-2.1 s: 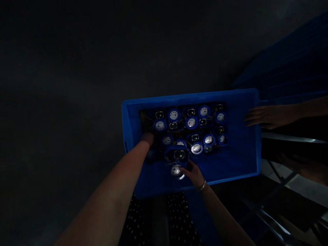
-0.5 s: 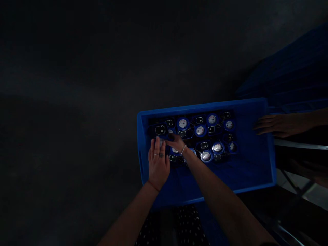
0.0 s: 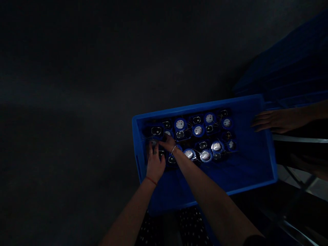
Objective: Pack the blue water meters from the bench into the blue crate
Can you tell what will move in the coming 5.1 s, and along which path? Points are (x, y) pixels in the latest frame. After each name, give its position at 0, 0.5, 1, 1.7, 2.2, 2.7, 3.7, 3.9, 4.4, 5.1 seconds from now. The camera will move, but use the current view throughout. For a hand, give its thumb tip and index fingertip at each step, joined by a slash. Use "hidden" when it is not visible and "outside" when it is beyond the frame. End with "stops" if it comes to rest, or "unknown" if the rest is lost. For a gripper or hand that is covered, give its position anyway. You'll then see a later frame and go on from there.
blue water meter with white dial: (156, 137) (161, 142) (157, 138) (168, 138) (160, 136) (154, 135) (162, 140) (160, 136) (168, 135) (171, 131)
left hand: (162, 154)/(158, 143) (160, 161)/(159, 152) (163, 149)/(159, 138) (165, 147)/(160, 139) (157, 144)/(152, 137) (162, 150)/(153, 142) (170, 151)/(157, 149) (167, 143)/(155, 141) (166, 143)/(160, 137) (171, 139)/(165, 134)
right hand: (157, 142)/(160, 136) (164, 148)/(165, 141) (164, 145)/(161, 140) (172, 136)/(168, 138) (164, 130)/(159, 134) (157, 132)/(158, 134) (171, 135)/(167, 138) (171, 136)/(167, 136) (177, 136)/(173, 134) (178, 138)/(181, 133)

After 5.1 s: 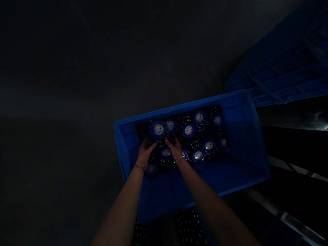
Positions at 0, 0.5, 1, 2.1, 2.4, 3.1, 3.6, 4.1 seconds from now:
blue water meter with white dial: (159, 133) (174, 137) (181, 142) (180, 138) (179, 138) (189, 128) (175, 140) (177, 141)
left hand: (157, 142)/(153, 136) (174, 146)/(170, 140) (183, 150)/(179, 145) (181, 146)/(178, 142) (181, 145)/(178, 141) (188, 136)/(186, 131) (175, 148)/(171, 141) (177, 149)/(174, 142)
right hand: (167, 140)/(171, 135) (190, 178)/(194, 168) (191, 195)/(191, 185) (192, 196)/(189, 187) (193, 195)/(189, 187) (192, 195)/(189, 187) stops

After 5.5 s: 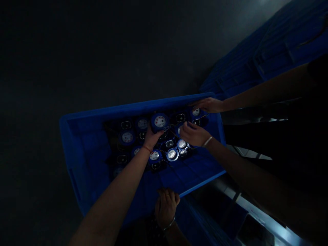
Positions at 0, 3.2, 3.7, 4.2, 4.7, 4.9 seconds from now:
right hand: (160, 198)/(156, 190) outside outside outside unknown

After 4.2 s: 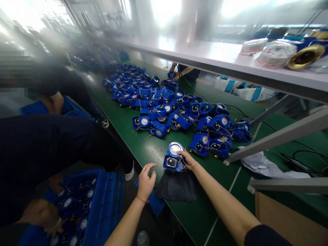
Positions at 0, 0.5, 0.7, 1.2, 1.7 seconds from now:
blue water meter with white dial: (174, 157) (189, 191) (188, 181) (187, 189) (191, 187)
left hand: (154, 171)/(158, 165) (185, 191)/(177, 169) (184, 183)/(177, 171) (190, 192)/(182, 181) (189, 189)/(184, 182)
right hand: (178, 152)/(176, 149) (186, 186)/(180, 179) (200, 158)/(201, 161) (183, 178)/(186, 179) (201, 173)/(200, 177)

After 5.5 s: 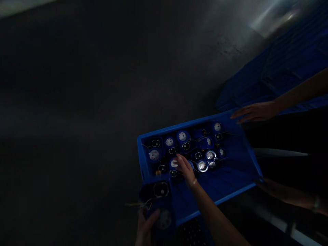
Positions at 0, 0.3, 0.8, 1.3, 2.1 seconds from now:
blue water meter with white dial: hidden (178, 159) (183, 161) (188, 170) (174, 159)
right hand: (177, 158)/(175, 154) (186, 166)/(183, 161) (189, 166)/(193, 155) (184, 177)/(186, 169) (180, 164)/(179, 163)

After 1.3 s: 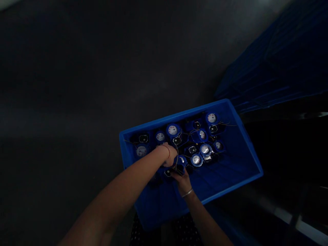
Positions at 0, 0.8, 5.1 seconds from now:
blue water meter with white dial: (176, 166) (163, 154) hidden
left hand: (180, 157)/(174, 152) (162, 153)/(162, 153) unknown
right hand: (171, 174)/(175, 165) (169, 160)/(170, 159) unknown

